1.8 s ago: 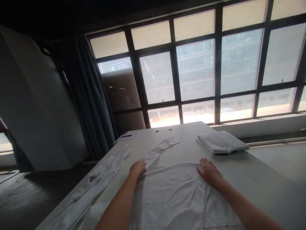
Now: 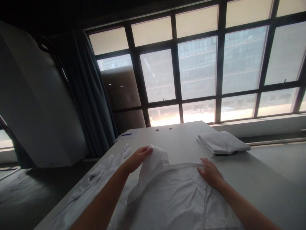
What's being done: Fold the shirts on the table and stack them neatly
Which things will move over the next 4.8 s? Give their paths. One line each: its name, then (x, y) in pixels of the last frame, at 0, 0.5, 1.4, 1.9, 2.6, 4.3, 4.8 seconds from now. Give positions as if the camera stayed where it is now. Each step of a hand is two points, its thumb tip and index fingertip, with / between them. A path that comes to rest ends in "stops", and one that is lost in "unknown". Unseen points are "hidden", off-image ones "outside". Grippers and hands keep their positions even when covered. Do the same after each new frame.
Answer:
white long-sleeved shirt: (174, 195) (169, 201) (167, 201) (167, 199) (166, 201) (171, 192) (171, 192)
left hand: (151, 150)/(153, 154) (126, 196)/(121, 195) (124, 176)/(123, 168) (129, 168)/(128, 167) (148, 181)/(149, 171) (156, 159)/(156, 158) (150, 161)/(149, 157)
right hand: (200, 168)/(201, 159) (177, 183)/(176, 186) (160, 173)/(156, 172) (157, 173)/(155, 167) (161, 183)/(163, 184) unknown

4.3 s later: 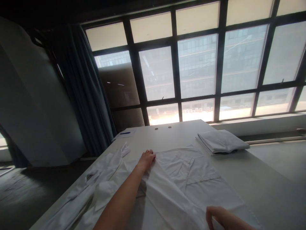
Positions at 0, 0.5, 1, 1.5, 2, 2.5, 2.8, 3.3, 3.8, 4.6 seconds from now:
left hand: (155, 158)/(155, 156) (149, 159)/(148, 155) (129, 163)/(127, 164) (125, 162)/(124, 163) (147, 169)/(147, 163) (169, 185)/(167, 166) (169, 176)/(167, 164) (167, 169)/(163, 159) (144, 166)/(142, 159) outside/(158, 200)

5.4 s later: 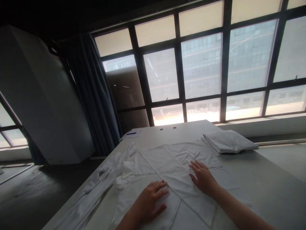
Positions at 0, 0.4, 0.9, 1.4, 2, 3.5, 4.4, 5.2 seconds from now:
white long-sleeved shirt: (177, 180) (176, 182) (177, 183) (176, 175) (175, 173) (176, 176) stops
left hand: (167, 211)/(171, 193) (168, 225)/(175, 213) (123, 221)/(131, 213) (121, 200)/(122, 203) (127, 184)/(128, 185) (124, 186)/(127, 182) (165, 176)/(164, 179) (179, 192)/(176, 176)
right hand: (191, 175)/(188, 168) (183, 228)/(185, 215) outside/(226, 212) unknown

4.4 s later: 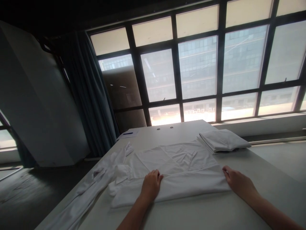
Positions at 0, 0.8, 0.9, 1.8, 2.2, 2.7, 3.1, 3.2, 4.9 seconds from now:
white long-sleeved shirt: (173, 174) (173, 174) (173, 174) (171, 171) (172, 172) (173, 180) (175, 191) (174, 191) (175, 203)
left hand: (161, 175)/(160, 178) (174, 190)/(172, 175) (175, 192)/(170, 174) (173, 190)/(169, 173) (152, 186)/(149, 172) (136, 203)/(137, 185) (136, 217)/(138, 194) (155, 222)/(156, 194) (135, 174)/(134, 173)
right hand: (225, 172)/(224, 173) (224, 171)/(221, 172) (225, 171)/(221, 172) (179, 187)/(176, 173) (207, 178)/(203, 166) (219, 191)/(214, 176) (228, 209)/(221, 189) (217, 212)/(207, 191) unknown

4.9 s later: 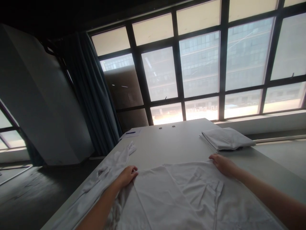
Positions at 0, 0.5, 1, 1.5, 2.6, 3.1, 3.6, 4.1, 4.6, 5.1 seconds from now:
white long-sleeved shirt: (178, 201) (178, 197) (179, 205) (180, 207) stops
left hand: (138, 173)/(137, 172) (138, 166)/(135, 169) (128, 190)/(129, 191) (156, 212)/(162, 200) (164, 201)/(166, 204) (163, 203)/(167, 206) (164, 204)/(164, 204) (164, 207)/(171, 189) (155, 202)/(150, 183) (141, 194)/(132, 181)

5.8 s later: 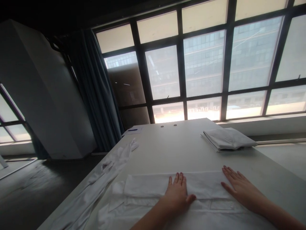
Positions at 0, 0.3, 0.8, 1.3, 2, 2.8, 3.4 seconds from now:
left hand: (195, 198)/(186, 177) (166, 186)/(155, 173) unknown
right hand: (223, 185)/(221, 171) (223, 185)/(221, 171) (189, 185)/(184, 172) (181, 192)/(180, 174) (228, 186)/(223, 181) (215, 212)/(214, 211) (216, 206)/(217, 210)

